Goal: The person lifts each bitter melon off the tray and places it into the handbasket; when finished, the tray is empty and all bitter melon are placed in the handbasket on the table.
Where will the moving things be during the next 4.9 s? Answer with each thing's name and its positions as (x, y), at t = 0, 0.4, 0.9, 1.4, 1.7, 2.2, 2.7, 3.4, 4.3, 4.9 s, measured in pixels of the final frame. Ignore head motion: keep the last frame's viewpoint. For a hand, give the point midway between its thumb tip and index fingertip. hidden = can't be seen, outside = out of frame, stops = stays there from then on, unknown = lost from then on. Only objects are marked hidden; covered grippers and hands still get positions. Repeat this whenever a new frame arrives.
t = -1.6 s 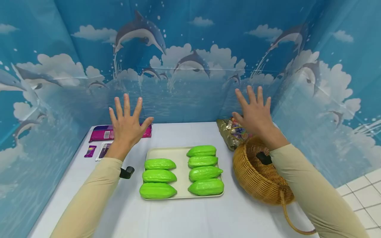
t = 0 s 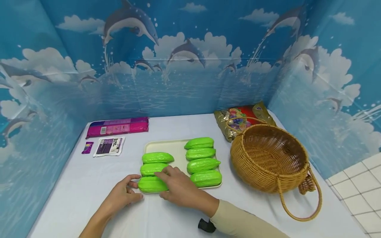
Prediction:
green bitter melon: (155, 184) (154, 185) (153, 186) (153, 185) (154, 183) (157, 183) (162, 182) (200, 161) (251, 135) (262, 140)
right hand: (164, 185) (160, 186) (161, 185) (162, 184) (163, 183) (164, 183) (171, 182) (205, 162) (249, 129) (260, 134)

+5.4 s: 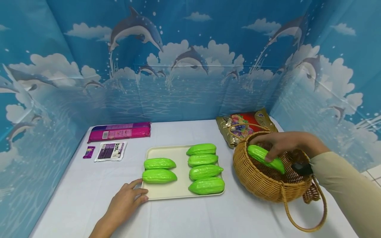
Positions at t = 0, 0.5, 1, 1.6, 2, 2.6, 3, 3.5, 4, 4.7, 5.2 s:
green bitter melon: (266, 158) (262, 169) hidden hidden hidden hidden hidden hidden hidden hidden hidden
right hand: (261, 151) (256, 159) (254, 164) (257, 166) (254, 165) (256, 169) (254, 166) (257, 155) (272, 142) (254, 149) (207, 157)

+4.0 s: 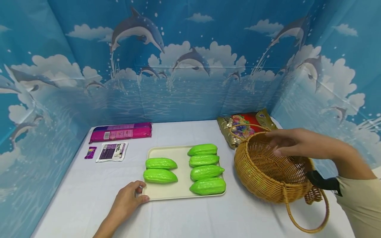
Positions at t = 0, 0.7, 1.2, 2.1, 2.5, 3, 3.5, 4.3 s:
right hand: (274, 143) (256, 150) (209, 158) (170, 175) (166, 171) stops

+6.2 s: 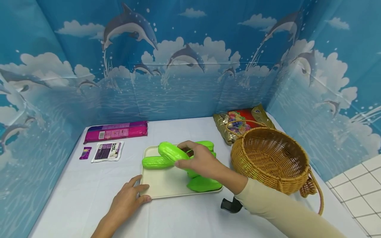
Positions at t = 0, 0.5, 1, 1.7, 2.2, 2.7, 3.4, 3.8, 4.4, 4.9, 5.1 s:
green bitter melon: (176, 156) (206, 143) (239, 129) (261, 142) (267, 153) (263, 158) (261, 164) stops
left hand: (155, 193) (155, 193) (155, 192) (146, 183) stops
right hand: (182, 156) (213, 140) (247, 125) (266, 137) (266, 145) (262, 149) (262, 157) (260, 158) (261, 150) (261, 128) (242, 129)

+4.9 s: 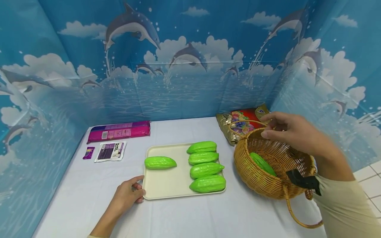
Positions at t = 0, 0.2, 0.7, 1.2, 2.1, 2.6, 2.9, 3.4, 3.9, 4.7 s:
green bitter melon: (160, 163) (160, 163) (160, 163) (160, 163) (158, 162) (157, 161) (156, 158) (161, 156) (180, 152) (221, 147)
right hand: (264, 128) (245, 130) (198, 137) (170, 150) (163, 162) (163, 162) (162, 159) (165, 155) (183, 151) (225, 140)

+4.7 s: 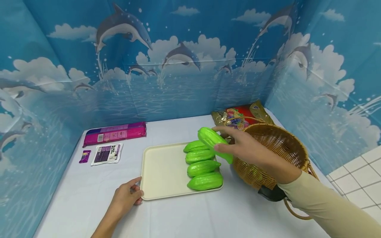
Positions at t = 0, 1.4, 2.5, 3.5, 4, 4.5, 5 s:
green bitter melon: (215, 144) (267, 140) (268, 152) (267, 156) (265, 153) stops
right hand: (219, 137) (266, 128) (263, 142) (263, 145) (265, 131) (247, 139) (214, 172)

